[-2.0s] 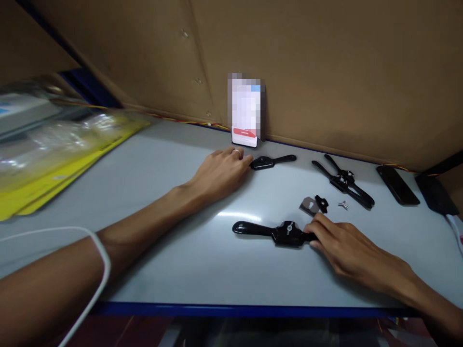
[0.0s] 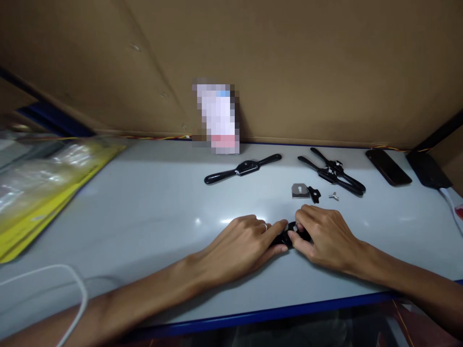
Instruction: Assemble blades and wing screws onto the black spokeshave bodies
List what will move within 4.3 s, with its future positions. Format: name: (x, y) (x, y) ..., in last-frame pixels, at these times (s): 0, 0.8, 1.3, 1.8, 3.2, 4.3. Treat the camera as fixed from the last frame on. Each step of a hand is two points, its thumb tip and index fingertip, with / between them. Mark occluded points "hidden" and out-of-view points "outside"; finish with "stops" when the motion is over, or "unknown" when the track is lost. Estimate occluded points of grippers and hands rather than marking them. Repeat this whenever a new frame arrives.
right hand: (292, 230)/(300, 232) (294, 233)/(299, 237) (301, 232)/(299, 234) (310, 230)/(301, 238) (311, 231)/(307, 242) (290, 241)/(305, 234)

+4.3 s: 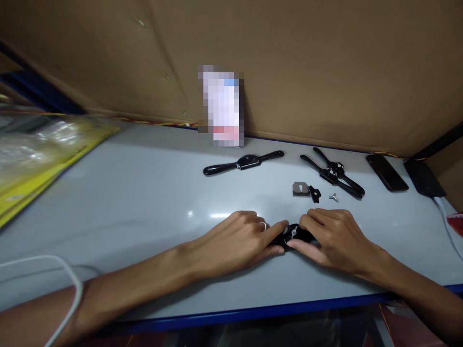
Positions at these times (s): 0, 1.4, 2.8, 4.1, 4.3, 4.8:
black spokeshave body: (292, 238) (292, 241) (250, 169) (253, 168) stops
steel blade with black cap: (292, 233) (306, 210) (298, 228) (311, 201) stops
silver wing screw: (294, 232) hidden hidden hidden (326, 202) (326, 202)
left hand: (284, 245)/(282, 227) (282, 249)/(267, 239) (236, 174)/(231, 173) (246, 177)/(243, 176) (247, 178)/(244, 176) (250, 181)/(246, 179)
right hand: (290, 239)/(304, 233) (305, 203)/(307, 205) (294, 221)/(295, 221) (328, 177)/(324, 182) (343, 165)/(340, 171) (345, 186)/(342, 187)

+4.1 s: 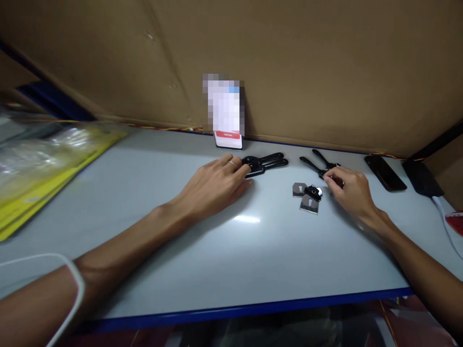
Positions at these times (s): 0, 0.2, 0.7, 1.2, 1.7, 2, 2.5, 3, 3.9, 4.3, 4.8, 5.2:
black spokeshave body: (326, 175) (326, 175) (329, 178) (331, 179) (332, 178) (326, 173) (297, 234) (297, 235) (287, 241) stops
silver wing screw: hidden hidden hidden hidden hidden hidden (298, 229) (298, 229) (291, 233) stops
left hand: (247, 179)/(244, 177) (248, 179)/(245, 177) (251, 182)/(247, 181) (253, 184)/(250, 182) (254, 184)/(251, 183) (253, 182)/(255, 179) (254, 183)/(256, 184) (280, 231)/(275, 223) (286, 252)/(267, 243) (283, 254)/(266, 242) (287, 260)/(263, 244) (285, 254)/(263, 244)
right hand: (326, 178)/(322, 182) (341, 166)/(338, 172) (343, 187)/(341, 187) (341, 190)/(343, 191) (341, 187)/(344, 190) (334, 187)/(337, 188) (317, 240)/(321, 242) (310, 231)/(314, 233) (300, 236)/(294, 237) (300, 238)/(292, 239) (296, 242)/(292, 242) (297, 238)/(287, 234)

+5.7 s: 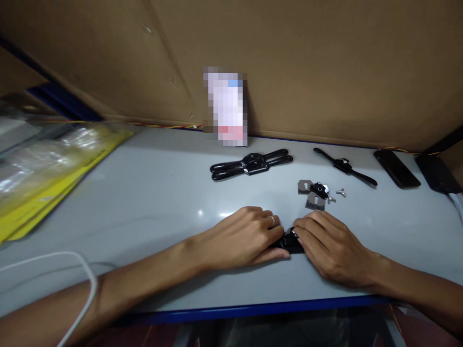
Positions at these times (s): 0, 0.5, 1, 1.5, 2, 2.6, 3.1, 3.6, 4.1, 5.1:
right hand: (303, 236)/(295, 235) (303, 242)/(295, 246) (307, 253)/(293, 258) (309, 248)/(297, 253) (310, 245)/(300, 253) (308, 251)/(301, 260) (311, 241)/(301, 249) (310, 256)/(303, 265) (310, 244)/(300, 251) (311, 245)/(304, 253)

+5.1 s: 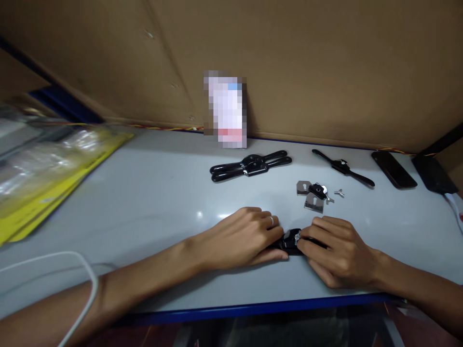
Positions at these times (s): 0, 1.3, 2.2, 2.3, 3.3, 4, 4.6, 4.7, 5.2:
steel blade with black cap: hidden hidden hidden hidden (293, 236) (298, 232) (334, 180) (331, 185) (315, 196)
right hand: (309, 245)/(302, 253) (298, 244)/(296, 246) (292, 245)/(293, 247) (294, 242)/(293, 247) (288, 247)/(295, 236) (294, 230)/(304, 232) (335, 170)/(357, 183) (332, 173)/(354, 185) (320, 185)/(335, 196)

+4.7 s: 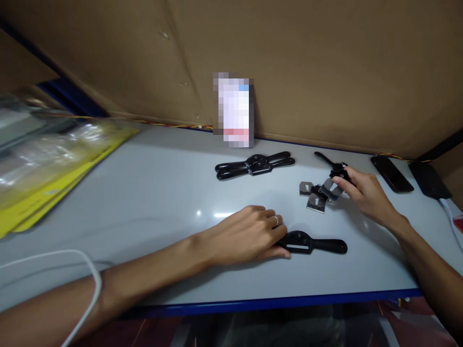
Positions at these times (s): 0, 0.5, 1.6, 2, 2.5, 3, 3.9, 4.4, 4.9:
black spokeshave body: (299, 242) (299, 242) (267, 175) (265, 177) (266, 175) (267, 174) (265, 168) stops
black spokeshave body: (341, 168) (341, 168) (341, 168) (341, 168) (341, 168) (347, 174) (348, 177) (313, 217) (302, 235)
steel blade with black cap: (333, 187) (318, 197) (328, 196) stops
left hand: (289, 255)/(272, 239) (290, 254)/(271, 239) (260, 181)/(244, 180) (256, 185)/(243, 183) (255, 182)/(246, 176) (260, 183)/(256, 174) (255, 173)/(266, 160) unknown
right hand: (335, 175)/(355, 187) (323, 186)/(336, 198) (338, 176)/(333, 180) (331, 183)/(332, 186) (357, 170)/(356, 170) (356, 185)/(356, 183) (351, 187)/(361, 190) (326, 224)/(336, 227) (318, 239)/(327, 242)

